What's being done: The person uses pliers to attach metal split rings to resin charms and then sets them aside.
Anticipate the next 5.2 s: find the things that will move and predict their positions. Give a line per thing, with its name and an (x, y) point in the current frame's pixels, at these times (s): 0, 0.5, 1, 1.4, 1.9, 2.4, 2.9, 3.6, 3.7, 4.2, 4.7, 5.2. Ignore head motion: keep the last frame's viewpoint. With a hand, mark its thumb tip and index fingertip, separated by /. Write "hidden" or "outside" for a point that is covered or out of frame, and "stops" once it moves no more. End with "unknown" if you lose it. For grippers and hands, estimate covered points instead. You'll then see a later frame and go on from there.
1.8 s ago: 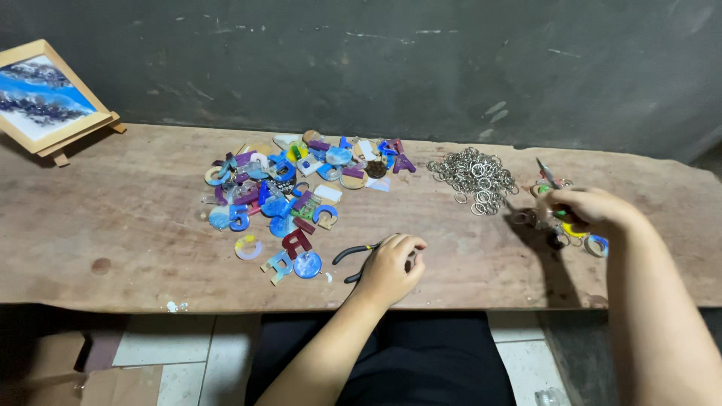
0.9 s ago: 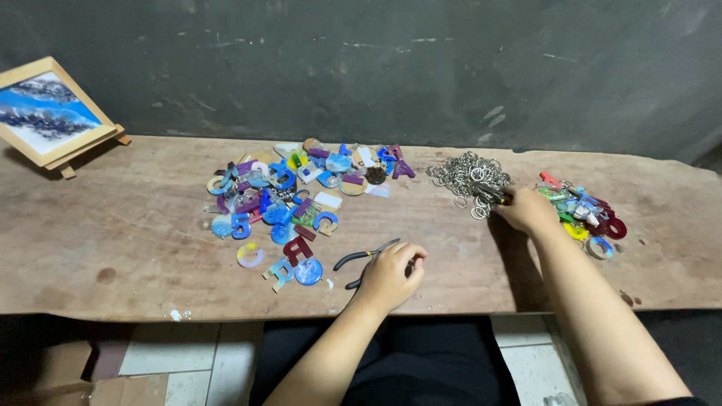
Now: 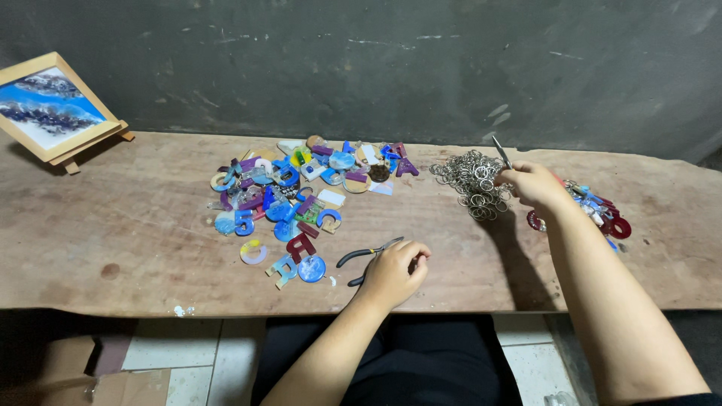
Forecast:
black-handled flat pliers: (505, 159) (490, 177) (466, 196) (467, 201) (470, 195) (432, 218) (442, 210) (446, 211) (445, 210) (444, 216) (451, 226) (424, 242)
metal split ring with chain: hidden hidden hidden hidden (478, 213) (428, 233) (428, 238) (431, 235) (431, 235) (430, 239) (424, 242) (405, 246)
left hand: (421, 259)/(427, 258) (417, 256)/(423, 250) (418, 255)/(423, 251) (419, 256)/(425, 252) (416, 255)/(422, 246) (412, 262)/(413, 224) (418, 256)/(419, 241) (417, 252)/(427, 242) (417, 252)/(427, 243) (420, 249)/(423, 242) (414, 240)/(414, 232) (416, 248)/(413, 234)
right hand: (499, 178)/(500, 177) (483, 192)/(488, 188) (471, 208)/(477, 196) (474, 209)/(476, 198) (471, 209)/(465, 209) (436, 233)/(434, 235) (439, 230)/(445, 236) (447, 230)/(453, 235) (449, 230)/(453, 235) (445, 235)/(443, 240) (439, 241)/(437, 233) (422, 254)/(427, 243)

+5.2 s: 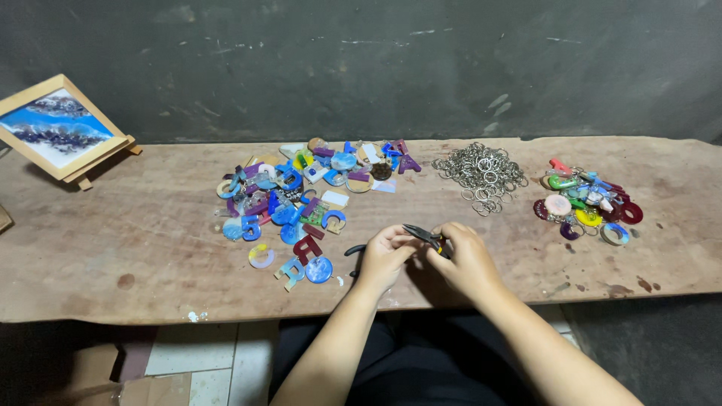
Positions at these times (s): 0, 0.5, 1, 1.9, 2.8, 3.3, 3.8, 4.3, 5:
left hand: (423, 244)/(419, 231) (428, 250)/(426, 243) (428, 261)/(427, 248) (403, 227)/(404, 226) (408, 233)/(407, 229) stops
right hand: (428, 250)/(433, 240) (432, 253)/(440, 243) (433, 264)/(440, 251) (435, 250)/(436, 235) stops

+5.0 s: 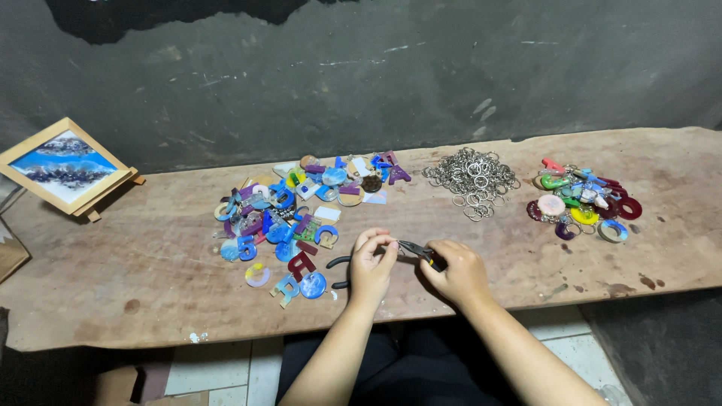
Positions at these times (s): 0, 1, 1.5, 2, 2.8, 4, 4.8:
black-handled needle-nose pliers: (340, 266) (340, 266) (340, 266) (340, 266) (367, 264) (295, 230) (328, 239)
left hand: (395, 243)/(394, 242) (391, 242)/(392, 240) (393, 242)/(394, 241) (395, 245)/(394, 243) (366, 281)/(345, 270) (297, 255)/(305, 254) (321, 260)/(327, 284)

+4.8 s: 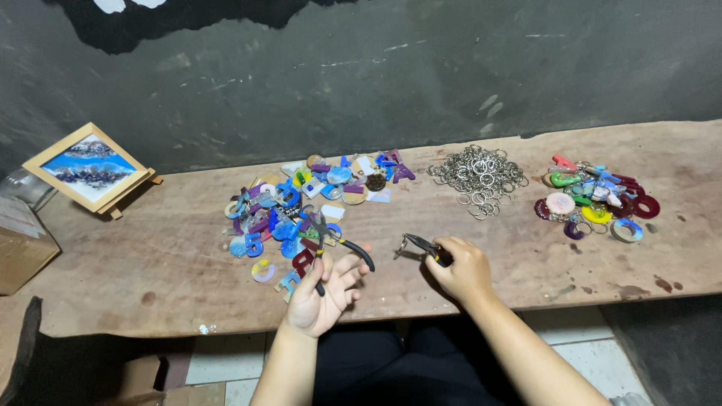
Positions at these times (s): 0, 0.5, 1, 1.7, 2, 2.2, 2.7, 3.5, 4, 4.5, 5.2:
black-handled flat pliers: (430, 248) (430, 248) (429, 248) (427, 252) (426, 253) (426, 252) (424, 254) (423, 255) (418, 261) stops
black-handled needle-nose pliers: (324, 237) (327, 249) (358, 259) (370, 260) (365, 258) (364, 257) (364, 256) (361, 255) (356, 259) (354, 258) (358, 264)
metal split ring with chain: (403, 245) (404, 245) (403, 247) (400, 251) (396, 251) (398, 252) (393, 256) (392, 255) (392, 263) stops
left hand: (319, 256)/(324, 280) (326, 256)/(327, 275) (358, 272)/(370, 278) (363, 277)/(366, 269) (357, 270)/(362, 267) (353, 272)/(361, 268) (347, 275)/(359, 268) (343, 275)/(356, 267) (333, 276)/(348, 266) (332, 277)/(346, 266) (364, 280)/(351, 258)
right hand: (430, 256)/(433, 244) (429, 257)/(432, 244) (431, 258)/(432, 245) (429, 262)/(430, 248) (425, 260)/(430, 248) (425, 259)/(430, 248) (423, 263)/(428, 250) (423, 263)/(427, 251) stops

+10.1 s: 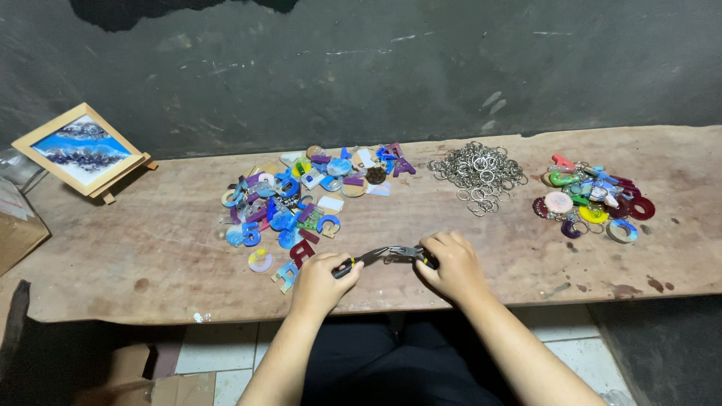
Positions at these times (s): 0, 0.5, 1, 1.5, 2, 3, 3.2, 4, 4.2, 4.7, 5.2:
black-handled flat pliers: (415, 253) (416, 253) (416, 254) (414, 255) (415, 256) (428, 247) (434, 242) (438, 239) (438, 242) (436, 243) (429, 243)
black-handled needle-nose pliers: (358, 261) (358, 261) (358, 262) (355, 261) (355, 261) (366, 252) (369, 243) (388, 243) (392, 237) (397, 235) (390, 239)
metal split ring with chain: (389, 256) (389, 257) (388, 257) (388, 261) (389, 262) (402, 251) (414, 241) (422, 237) (419, 239) (417, 238) (407, 238)
left hand: (362, 267)/(352, 260) (361, 268)/(353, 261) (359, 268)/(352, 262) (356, 266)/(352, 262) (358, 266)/(353, 264) (362, 254)/(364, 250) (363, 253)/(372, 244) (410, 265)/(402, 249) (414, 246)/(395, 249) (416, 239)/(411, 232) (402, 241)/(387, 253)
right hand: (418, 263)/(421, 248) (418, 262)/(419, 248) (417, 262)/(419, 248) (416, 264)/(417, 249) (415, 265)/(415, 249) (424, 254)/(422, 243) stops

